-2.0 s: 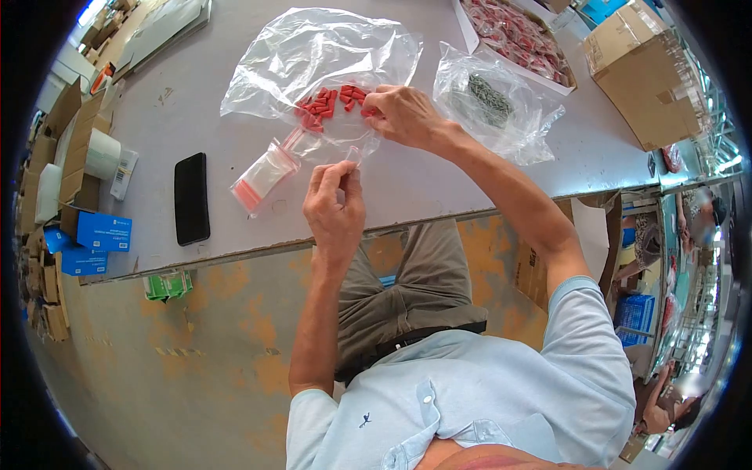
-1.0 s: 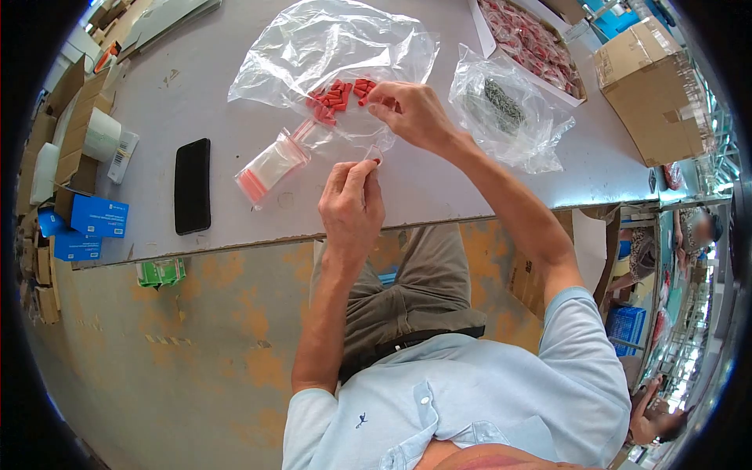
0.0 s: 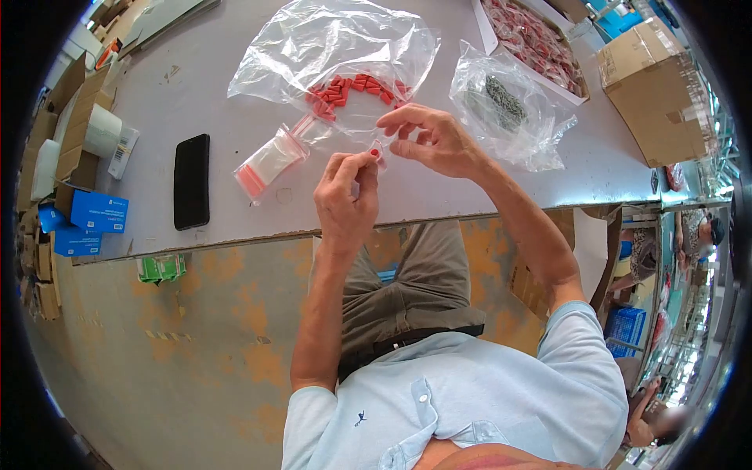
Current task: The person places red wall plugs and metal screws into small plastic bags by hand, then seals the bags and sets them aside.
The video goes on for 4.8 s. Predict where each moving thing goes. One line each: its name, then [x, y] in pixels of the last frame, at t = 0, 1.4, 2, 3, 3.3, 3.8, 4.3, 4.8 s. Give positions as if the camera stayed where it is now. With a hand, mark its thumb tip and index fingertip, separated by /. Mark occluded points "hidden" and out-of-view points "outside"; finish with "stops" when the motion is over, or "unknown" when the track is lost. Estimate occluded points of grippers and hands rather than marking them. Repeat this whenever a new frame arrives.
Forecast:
small clear zip bag: [376, 156] [389, 160] [383, 162] [384, 170] [381, 165] [382, 165] [386, 166] [380, 163]
red wall plug: [375, 153] [386, 157] hidden [385, 172] [380, 171] stops
left hand: [369, 165]/[371, 156] [349, 153]/[352, 149] [375, 167]/[372, 155] [373, 166]/[371, 164] [370, 160]/[367, 162] [376, 166]/[373, 161] [380, 169]/[378, 163] [371, 164]/[366, 160]
right hand: [389, 141]/[380, 125] [403, 149]/[398, 148] [405, 158]/[399, 158] [395, 138]/[396, 133] [386, 170]/[390, 154] [389, 156]/[389, 158] [385, 159]/[388, 165] [407, 135]/[409, 135]

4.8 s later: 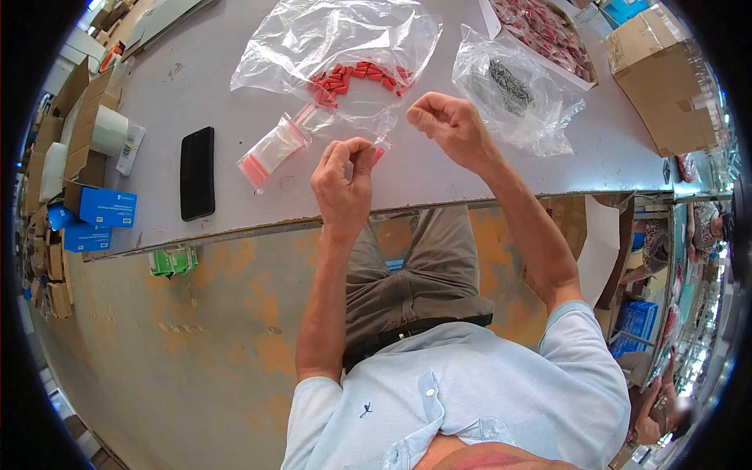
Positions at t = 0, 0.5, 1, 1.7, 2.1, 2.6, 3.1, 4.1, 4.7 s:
small clear zip bag: [381, 148] [380, 152] [375, 158] [385, 157] [385, 160] [388, 160] [397, 164] [389, 158] [386, 161]
red wall plug: hidden [374, 165] [370, 170] [383, 168] [382, 171] [387, 173] [401, 175] [388, 170] [381, 177]
red wall plug: [378, 154] [382, 159] [378, 162] [386, 162] [386, 166] [390, 166] [393, 167] [389, 160] [385, 167]
right hand: [408, 118]/[410, 119] [387, 148]/[394, 144] [395, 148]/[390, 133] [389, 152]/[387, 146] [387, 156]/[387, 148] [388, 156]/[389, 152] [398, 152]/[392, 146] [400, 146]/[397, 141] [396, 150]/[392, 148]

